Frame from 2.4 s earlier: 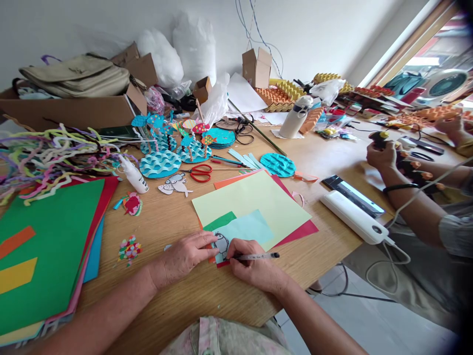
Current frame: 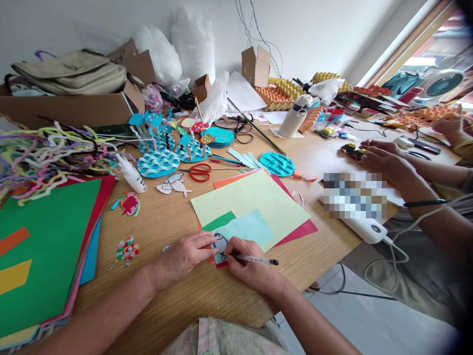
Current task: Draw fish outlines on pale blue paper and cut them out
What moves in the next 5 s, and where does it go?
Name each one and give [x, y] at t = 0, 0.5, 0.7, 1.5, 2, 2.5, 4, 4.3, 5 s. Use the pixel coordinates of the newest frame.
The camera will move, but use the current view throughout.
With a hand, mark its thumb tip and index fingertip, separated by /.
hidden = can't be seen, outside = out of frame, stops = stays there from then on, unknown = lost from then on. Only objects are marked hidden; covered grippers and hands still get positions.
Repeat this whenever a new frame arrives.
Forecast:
black ballpoint pen: [251, 258] [251, 260] [251, 260] [249, 261] [259, 262] [251, 263] hidden hidden [260, 212]
small blue fish template: [220, 246] [220, 245] [220, 245] [220, 245] [220, 245] [220, 245] [175, 215] stops
left hand: [211, 254]/[218, 253] [209, 252]/[220, 251] [210, 252]/[220, 251] [209, 251]/[219, 251] [207, 246]/[219, 250] [213, 243]/[221, 243] [211, 254]/[224, 236] [214, 254]/[224, 233] [215, 239]/[227, 229]
right hand: [233, 258]/[229, 259] [232, 258]/[228, 259] [232, 258]/[227, 260] [230, 258]/[226, 259] [236, 245]/[228, 246] [235, 251]/[228, 238] unknown

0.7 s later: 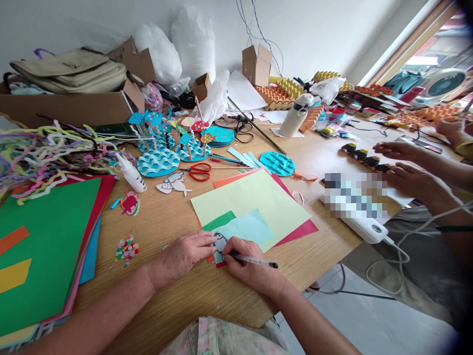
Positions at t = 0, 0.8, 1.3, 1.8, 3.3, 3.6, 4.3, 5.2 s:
black ballpoint pen: [251, 259] [249, 261] [259, 262] [251, 263] hidden hidden [260, 212] [261, 216]
small blue fish template: [220, 245] [220, 244] [220, 245] [220, 245] [174, 215] stops
pale blue paper sheet: [244, 230] [244, 230] [244, 230] [244, 230] [244, 230] [244, 230] [239, 233] [230, 232]
left hand: [209, 252]/[220, 251] [209, 250]/[219, 251] [207, 245]/[219, 250] [212, 243]/[221, 242] [211, 254]/[224, 235] [214, 254]/[224, 232] [215, 238]/[227, 228] [198, 224]/[206, 218]
right hand: [232, 258]/[227, 259] [230, 257]/[225, 259] [236, 245]/[228, 246] [235, 250]/[228, 238] unknown

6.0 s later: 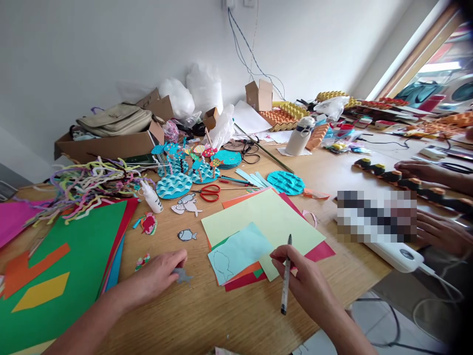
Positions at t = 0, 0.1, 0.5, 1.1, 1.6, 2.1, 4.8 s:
black ballpoint pen: [287, 275] [289, 279] [273, 271] [254, 262] [249, 253] [245, 256] [195, 269]
grey fish template: [181, 275] [181, 267] [224, 262] [239, 260] [237, 252] [236, 253] [230, 258]
left hand: [172, 273]/[177, 272] [172, 267]/[175, 270] [213, 255]/[220, 268] [232, 252]/[236, 263] [213, 251]/[227, 257] [219, 260]/[235, 259] [82, 351]/[81, 297]
right hand: [275, 260]/[275, 263] [275, 261]/[276, 266] [257, 256]/[260, 258] [242, 255]/[247, 253] [246, 251]/[245, 246] [246, 251]/[241, 249] [110, 328]/[127, 259]

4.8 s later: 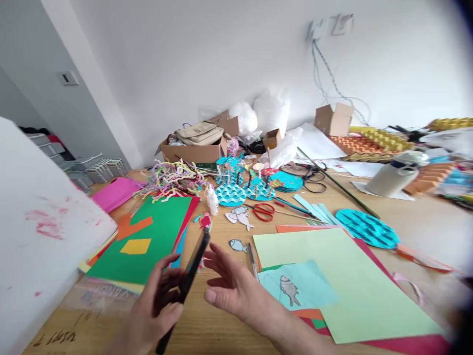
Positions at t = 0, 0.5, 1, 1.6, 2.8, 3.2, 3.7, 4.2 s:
black smartphone: [186, 286] [242, 267] [258, 259] [245, 254] [234, 251] [230, 253] [216, 250] [190, 256]
left hand: [176, 301]/[171, 260] [236, 282]/[224, 242] unknown
right hand: [208, 294]/[207, 246] [245, 266]/[240, 237] [275, 254]/[250, 235] [256, 247]/[252, 254] [260, 250]/[254, 271] [257, 249]/[249, 270] [260, 251]/[250, 269] [263, 260]/[255, 279]

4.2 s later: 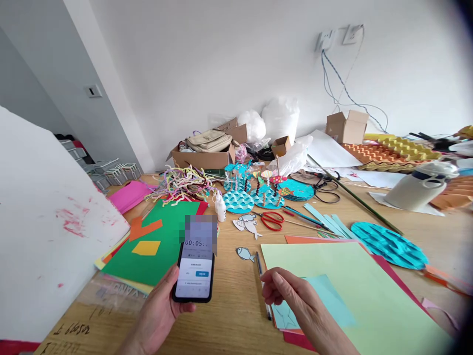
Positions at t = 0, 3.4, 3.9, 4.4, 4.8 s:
black ballpoint pen: [263, 286] [263, 286] [270, 290] [358, 324] [430, 333]
black smartphone: [197, 260] [126, 274] hidden hidden hidden
right hand: [270, 269]/[261, 289] [299, 306]/[293, 311] [265, 276]/[258, 263] [320, 292]/[303, 286] [398, 322]/[388, 293]

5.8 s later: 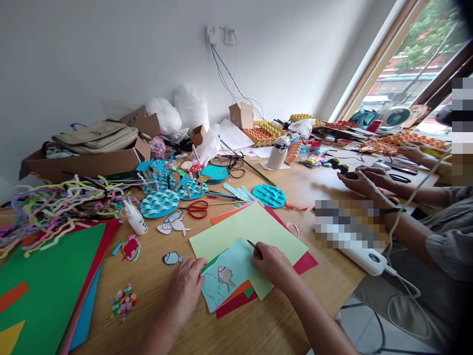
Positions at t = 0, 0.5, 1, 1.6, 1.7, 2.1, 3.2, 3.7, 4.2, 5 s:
black ballpoint pen: [259, 250] [256, 240] [238, 231] [253, 263] [252, 271] [247, 268] [201, 282] [257, 260] [227, 266] [227, 265]
pale blue paper sheet: [229, 272] [229, 272] [225, 276] [219, 272] [219, 271] [219, 269] [220, 265] stops
left hand: [195, 277]/[208, 267] [196, 277]/[206, 269] [203, 289]/[211, 275] [205, 291]/[210, 281] [207, 294]/[211, 282] [208, 299]/[210, 290] [192, 302]/[197, 313] [199, 306]/[223, 291] [203, 306]/[222, 294] [200, 300]/[220, 298]
right hand: [256, 260]/[255, 259] [251, 249]/[249, 244] [237, 240]/[233, 236] [249, 266]/[246, 269] [250, 276]/[247, 279] [245, 270]/[239, 276] [207, 293]/[189, 282] [253, 257]/[248, 242] [229, 276]/[220, 267] [228, 275]/[221, 268]

